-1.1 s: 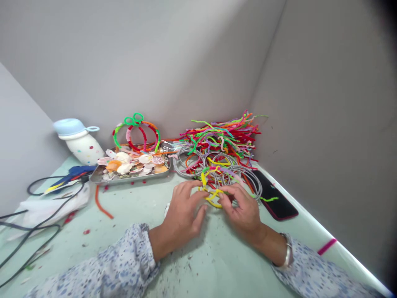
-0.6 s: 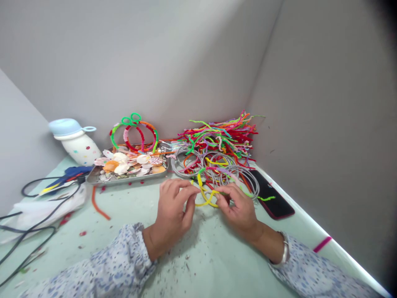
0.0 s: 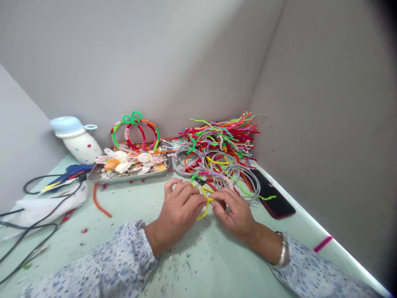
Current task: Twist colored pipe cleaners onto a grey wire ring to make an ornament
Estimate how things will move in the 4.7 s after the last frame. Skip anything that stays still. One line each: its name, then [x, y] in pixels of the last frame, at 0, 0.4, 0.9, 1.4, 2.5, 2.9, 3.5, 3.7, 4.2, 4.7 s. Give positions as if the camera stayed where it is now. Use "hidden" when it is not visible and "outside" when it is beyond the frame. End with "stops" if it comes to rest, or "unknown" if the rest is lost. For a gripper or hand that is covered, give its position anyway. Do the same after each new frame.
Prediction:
yellow pipe cleaner: [207, 207] [207, 211] [202, 215] [180, 223] [176, 213] [175, 205] [185, 182] [183, 185] [190, 182] [192, 183]

